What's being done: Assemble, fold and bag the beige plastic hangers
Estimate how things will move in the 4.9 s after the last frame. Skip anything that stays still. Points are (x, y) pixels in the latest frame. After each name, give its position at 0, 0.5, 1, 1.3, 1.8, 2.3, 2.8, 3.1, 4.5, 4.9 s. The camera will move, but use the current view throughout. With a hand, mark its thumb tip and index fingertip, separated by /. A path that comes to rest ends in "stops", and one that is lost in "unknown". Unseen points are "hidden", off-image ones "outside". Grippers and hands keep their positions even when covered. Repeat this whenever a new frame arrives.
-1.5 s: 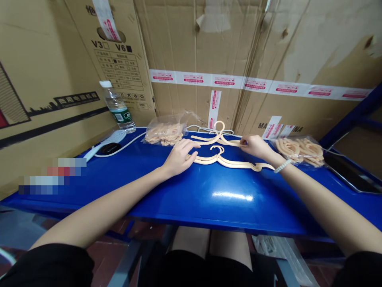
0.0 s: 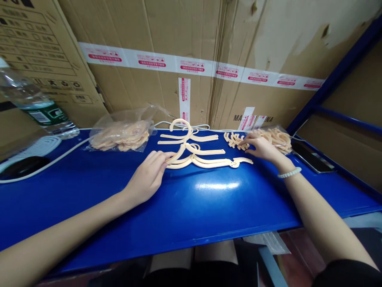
beige plastic hanger: (187, 142) (183, 139) (184, 140) (186, 144) (187, 151) (188, 155) (188, 144) (185, 141) (192, 151) (191, 150)
beige hanger end piece: (246, 142) (245, 132) (239, 128) (239, 136) (233, 142) (232, 143) (236, 140) (243, 133) (235, 154) hidden
left hand: (168, 162)/(177, 157) (165, 158)/(174, 153) (165, 158)/(173, 154) (166, 159)/(174, 156) (166, 161)/(176, 157) (168, 163)/(179, 160) (169, 163)/(178, 160) (171, 162)/(174, 159) (163, 162)/(164, 166) (164, 161)/(167, 165)
right hand: (245, 149)/(239, 145) (244, 133)/(242, 129) (231, 144)/(235, 141) (227, 149)/(230, 148) (226, 149)/(227, 151) (223, 153)/(229, 153) (225, 151)/(231, 150) (232, 141)/(231, 134) (239, 158)/(241, 157) (218, 163)/(214, 154)

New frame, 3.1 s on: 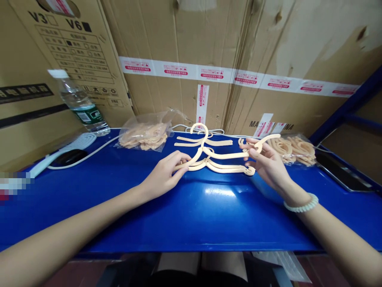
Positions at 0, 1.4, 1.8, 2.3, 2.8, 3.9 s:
beige plastic hanger: (203, 146) (207, 155) stops
beige hanger end piece: (263, 142) (251, 162) hidden hidden hidden (252, 161)
left hand: (187, 165)/(190, 163) (179, 164)/(179, 168) (180, 163)/(182, 167) (179, 163)/(181, 167) (177, 162)/(181, 164) (188, 189)/(185, 196)
right hand: (249, 149)/(247, 141) (254, 167)/(256, 165) (232, 170)/(228, 161) (231, 170)/(227, 162) (230, 169)/(226, 161) (221, 193)/(211, 188)

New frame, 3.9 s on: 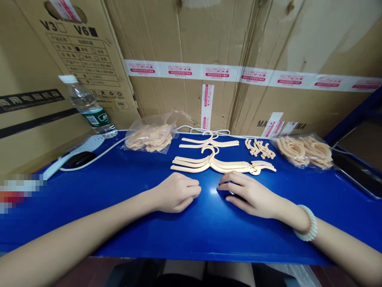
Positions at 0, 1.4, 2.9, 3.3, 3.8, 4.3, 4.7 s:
beige plastic hanger: (210, 142) (210, 142) (220, 125) (216, 141) (211, 156) (212, 159) (212, 160)
left hand: (193, 193)/(190, 200) (192, 183)/(192, 192) (189, 181)/(192, 189) (187, 162)/(190, 147) (190, 168)/(199, 165) stops
right hand: (228, 198)/(217, 192) (227, 197)/(218, 192) (242, 143)/(244, 144) (245, 161)/(250, 162) (255, 161)/(259, 162) (255, 155)/(250, 151) (252, 152)/(249, 152)

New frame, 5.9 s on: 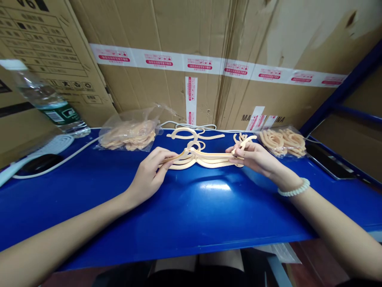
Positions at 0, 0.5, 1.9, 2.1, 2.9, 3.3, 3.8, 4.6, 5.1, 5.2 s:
beige plastic hanger: (192, 150) (194, 153) (184, 135) (189, 142) (197, 151) stops
beige hanger end piece: (245, 143) (241, 143) (243, 144) (244, 154) stops
left hand: (172, 159)/(178, 159) (171, 160)/(178, 159) (166, 153)/(169, 152) (168, 157)/(169, 157) (168, 163)/(169, 166) (171, 164)/(174, 162) (172, 166)/(178, 165) (183, 184)/(188, 186) stops
right hand: (234, 150)/(235, 151) (233, 154)/(235, 155) (251, 142)/(248, 139) (251, 155)/(249, 151) (246, 163)/(251, 163) (248, 160)/(250, 156) (246, 149)/(248, 149) (259, 160)/(267, 163) stops

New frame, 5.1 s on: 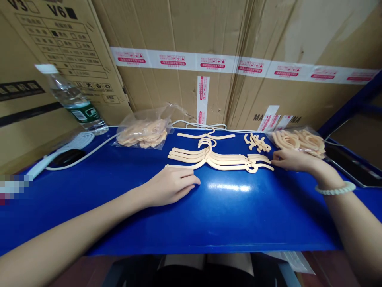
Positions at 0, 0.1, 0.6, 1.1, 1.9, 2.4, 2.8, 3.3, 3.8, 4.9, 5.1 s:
beige plastic hanger: (207, 136) (207, 136) (207, 136) (207, 136) (207, 136) (208, 135) (210, 134) (209, 129) (206, 142) (208, 152) (209, 152)
beige hanger end piece: hidden hidden hidden hidden hidden hidden (253, 140) (271, 131) (261, 128) (259, 144) (260, 143)
left hand: (194, 183)/(199, 185) (194, 184)/(199, 185) (193, 181)/(198, 177) (191, 176)/(194, 173) (183, 158)/(187, 155) (191, 138)/(194, 136) (197, 135)/(196, 135) (190, 144)/(192, 140) (188, 157)/(193, 153) (190, 161)/(198, 156) (190, 161)/(198, 156)
right hand: (272, 162)/(278, 166) (272, 161)/(278, 166) (271, 160)/(278, 166) (270, 160)/(278, 166) (260, 146)/(252, 143) (255, 148)/(248, 148) (252, 146)/(248, 147) (277, 126)/(272, 125) (251, 145)/(254, 141) (246, 155)/(250, 155) (245, 154)/(251, 154)

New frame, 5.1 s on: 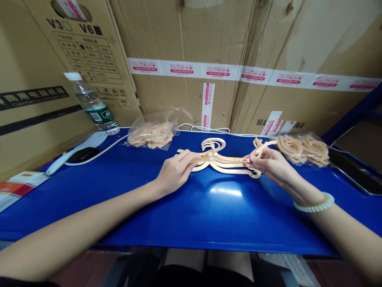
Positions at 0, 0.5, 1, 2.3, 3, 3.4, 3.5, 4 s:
beige plastic hanger: (212, 154) (212, 153) (212, 153) (209, 161) stops
beige hanger end piece: (262, 147) (262, 149) (262, 149) (264, 167) (259, 165) stops
left hand: (194, 162)/(202, 158) (194, 162)/(202, 157) (193, 161)/(202, 156) (190, 171)/(187, 173) (192, 177)/(190, 173) (203, 181)/(201, 172) (204, 181)/(202, 171) (201, 175)/(200, 157)
right hand: (246, 157)/(253, 157) (247, 161)/(253, 160) (249, 159)/(255, 159) (270, 167)/(269, 165) (272, 151)/(272, 152) (257, 146)/(267, 150) (257, 148)/(263, 150) (260, 145)/(256, 137)

